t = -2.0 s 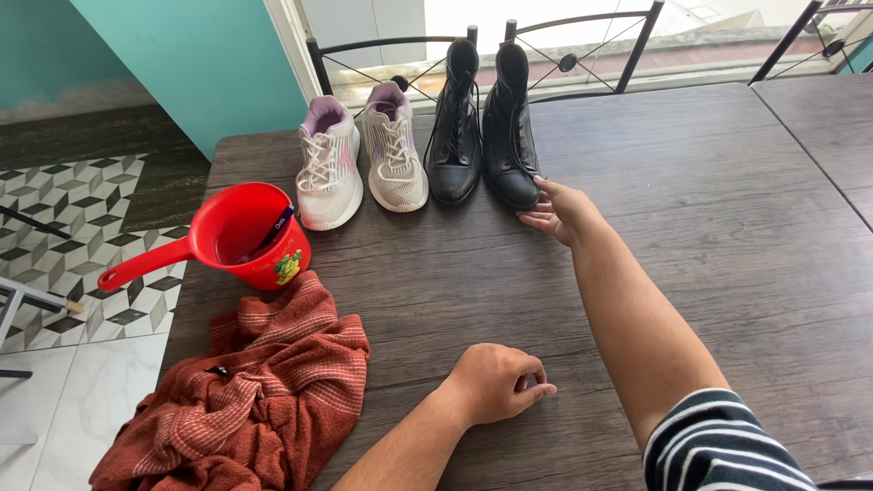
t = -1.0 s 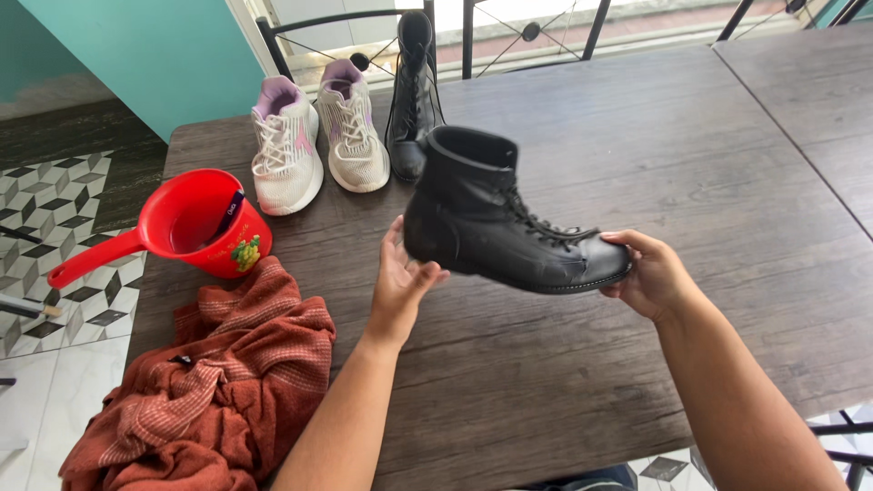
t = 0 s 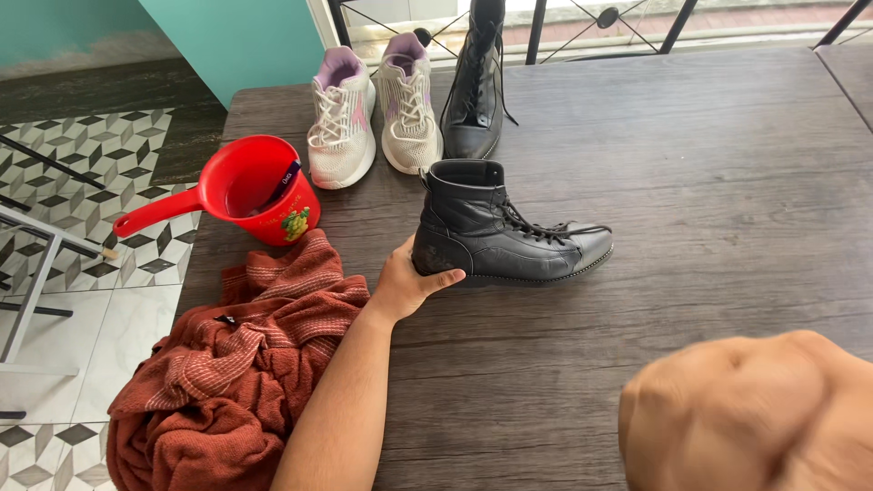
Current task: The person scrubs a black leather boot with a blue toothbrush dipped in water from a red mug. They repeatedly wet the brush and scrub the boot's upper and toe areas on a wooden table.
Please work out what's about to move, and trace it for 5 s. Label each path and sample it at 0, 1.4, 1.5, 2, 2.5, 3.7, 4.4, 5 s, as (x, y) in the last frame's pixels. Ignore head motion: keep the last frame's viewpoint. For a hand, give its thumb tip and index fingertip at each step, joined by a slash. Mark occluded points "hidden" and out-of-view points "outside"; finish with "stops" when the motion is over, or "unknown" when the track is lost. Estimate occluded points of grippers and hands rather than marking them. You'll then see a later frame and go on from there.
black leather boot: (494, 239) (445, 181) (443, 181) (403, 245) (455, 213) (457, 214) (461, 232) (491, 192)
blue toothbrush: (281, 188) (261, 188) (250, 181) (260, 159) (288, 168) (281, 178) (442, 181) (576, 231)
left hand: (464, 274)/(449, 244) (425, 276)/(420, 255) (423, 277)/(421, 251) (413, 283)/(411, 241) (432, 277)/(422, 251) (431, 279)/(419, 254) (438, 241)/(433, 242) (464, 207)/(460, 223)
right hand: (644, 415)/(622, 413) (264, 181)/(285, 176) (264, 169)/(287, 175) (275, 146)/(301, 154) (306, 166)/(330, 183) (301, 170)/(326, 188) (484, 196)/(472, 227) (615, 266)/(595, 249)

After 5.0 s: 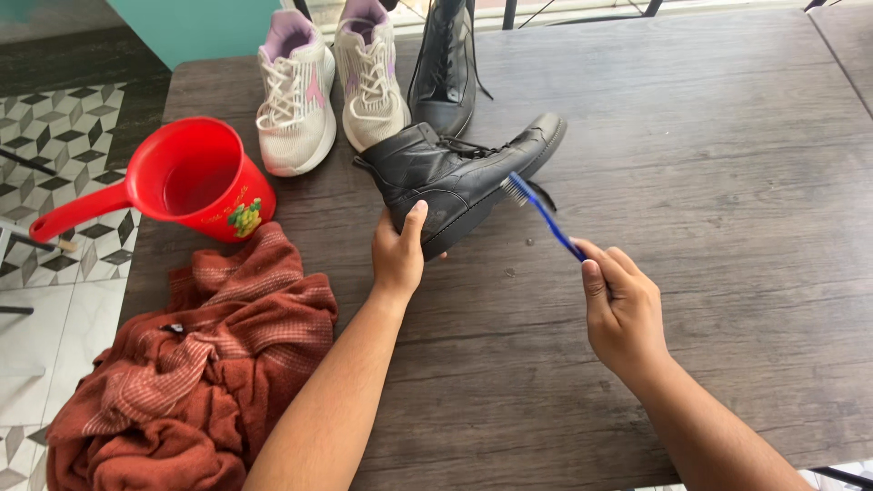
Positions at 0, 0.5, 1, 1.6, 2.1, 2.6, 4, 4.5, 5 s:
black leather boot: (457, 180) (453, 166) (451, 167) (452, 166) (451, 166) (445, 163) (464, 173) (461, 165) (453, 169)
blue toothbrush: (551, 222) (494, 242) (510, 226) (504, 232) (498, 238) (481, 254) (541, 217) (520, 227) (518, 228)
left hand: (427, 197)/(425, 215) (401, 192)/(416, 190) (401, 193)/(417, 197) (401, 189)/(414, 192) (401, 189)/(419, 197) (408, 182)/(422, 187) (412, 185)/(431, 199) (420, 184)/(428, 186) (405, 187)/(416, 193)
right hand: (593, 261)/(571, 242) (531, 277)/(522, 257) (543, 264)/(535, 244) (538, 266)/(524, 248) (532, 272)/(523, 251) (518, 283)/(503, 261) (572, 245)/(562, 229) (554, 259)/(544, 241) (548, 257)/(536, 241)

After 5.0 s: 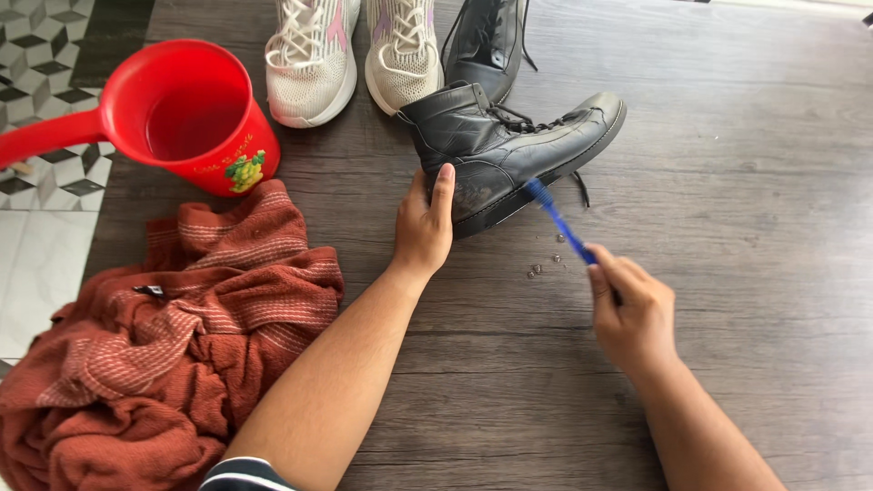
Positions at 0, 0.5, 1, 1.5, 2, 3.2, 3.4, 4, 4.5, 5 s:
blue toothbrush: (565, 229) (576, 224) (574, 229) (594, 212) (564, 232) (620, 193) (612, 200) (558, 243) (567, 250) (574, 246)
left hand: (450, 168)/(454, 173) (440, 167)/(451, 175) (438, 165)/(450, 172) (439, 165)/(449, 168) (438, 166)/(451, 177) (431, 161)/(448, 174) (433, 164)/(446, 171) (457, 169)/(460, 183) (467, 167)/(470, 173) (468, 164)/(468, 170)
right hand: (595, 266)/(583, 246) (603, 263)/(593, 247) (600, 264)/(590, 247) (617, 250)/(609, 234) (591, 265)/(583, 248) (646, 227)/(638, 211) (638, 233)/(629, 219) (590, 277)/(576, 263) (598, 284)/(584, 266) (606, 278)/(592, 261)

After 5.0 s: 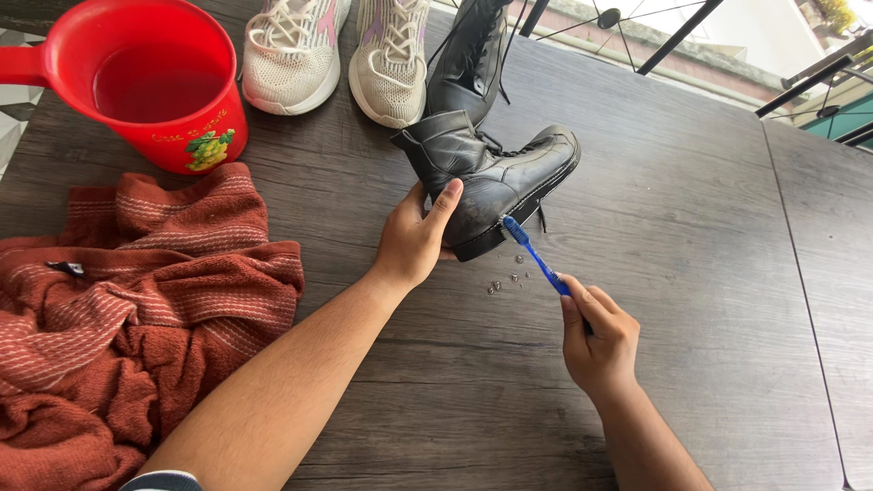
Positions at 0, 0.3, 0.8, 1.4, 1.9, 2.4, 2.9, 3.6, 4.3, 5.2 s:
black leather boot: (487, 177) (488, 175) (488, 178) (486, 176) (473, 161) (468, 161) (479, 148) (476, 153) (479, 157) (482, 162)
blue toothbrush: (542, 265) (544, 260) (527, 269) (549, 246) (560, 222) (566, 214) (591, 218) (601, 223) (624, 220) (648, 216)
left hand: (463, 173)/(452, 181) (456, 172)/(448, 178) (454, 173)/(447, 178) (449, 169)/(445, 179) (469, 178)/(435, 182) (454, 177)/(433, 170) (429, 185)/(420, 154) (414, 193)/(414, 151) (411, 190)/(417, 146) (419, 198)/(426, 150)
right hand: (568, 297)/(556, 280) (573, 293)/(560, 277) (558, 301)/(545, 283) (574, 280)/(564, 264) (581, 255)/(574, 240) (589, 246)/(581, 233) (614, 256)/(605, 237) (625, 264)/(615, 245) (642, 261)/(635, 244) (662, 256)/(656, 240)

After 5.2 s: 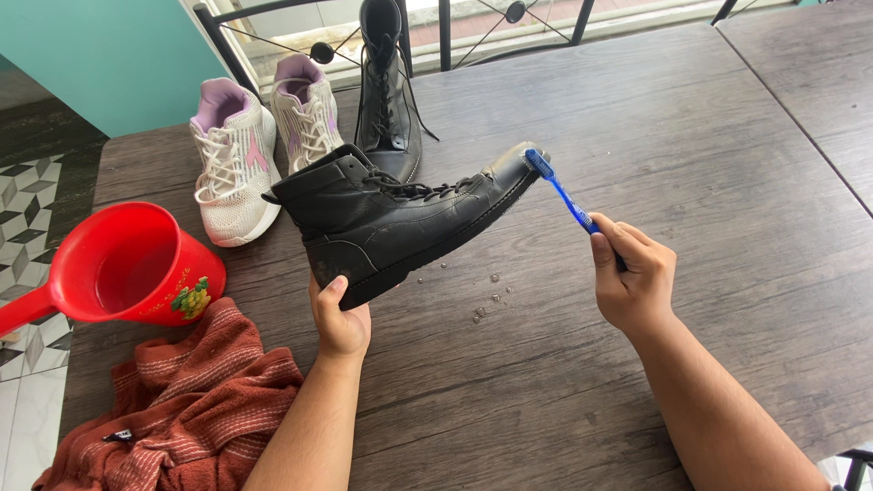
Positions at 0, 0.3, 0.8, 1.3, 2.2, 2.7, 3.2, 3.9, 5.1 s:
blue toothbrush: (569, 202) (564, 203) (485, 256) (477, 260) (463, 283) (473, 279) (481, 262) (498, 242) (550, 204)
left hand: (347, 278)/(340, 234) (346, 277)/(338, 231) (361, 272)/(352, 249) (371, 261)/(360, 245) (385, 256)/(373, 253) (370, 254)/(379, 254) (359, 252)/(375, 255) (345, 250)/(365, 253) (349, 249)/(362, 232)
right hand: (598, 234)/(587, 220) (594, 237)/(583, 223) (524, 282)/(509, 263) (515, 282)/(497, 267) (502, 302)/(487, 292) (514, 297)/(497, 287) (517, 280)/(503, 270) (529, 260)/(518, 249) (572, 221)/(564, 211)

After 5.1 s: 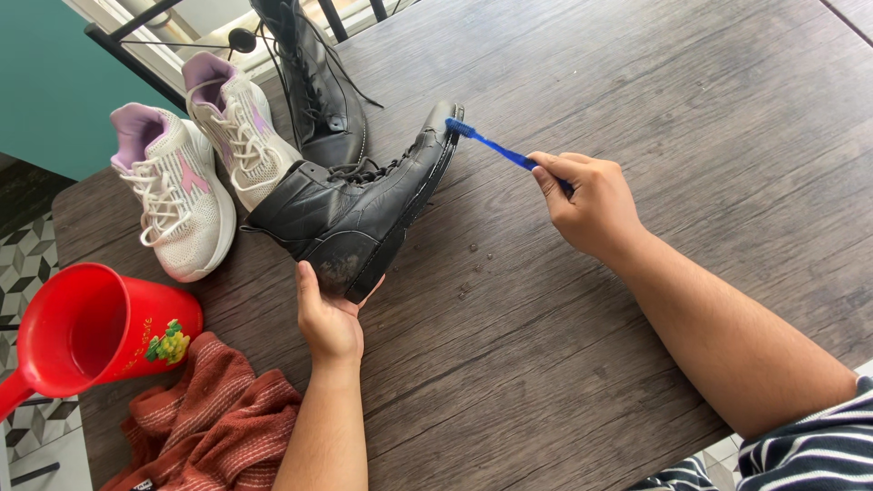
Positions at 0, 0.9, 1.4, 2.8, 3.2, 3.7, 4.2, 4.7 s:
black leather boot: (359, 211) (349, 236) (342, 230) (283, 234) (281, 236) (325, 229) (353, 219) (340, 230)
blue toothbrush: (507, 153) (473, 223) (329, 273) (74, 322) (86, 329) (89, 327) (106, 315) (110, 318)
left hand: (298, 257)/(312, 234) (295, 278)/(316, 253) (295, 275)/(308, 249) (274, 304)/(300, 265) (277, 306)/(300, 269) (313, 286)/(344, 286) (339, 279)/(361, 270) (301, 281)/(311, 257)
right hand: (536, 167)/(525, 158) (507, 241)/(501, 228) (356, 282)/(347, 274) (79, 315)/(95, 301) (86, 321)/(97, 307) (111, 318)/(124, 313) (134, 307)/(144, 305) (149, 313)/(155, 308)

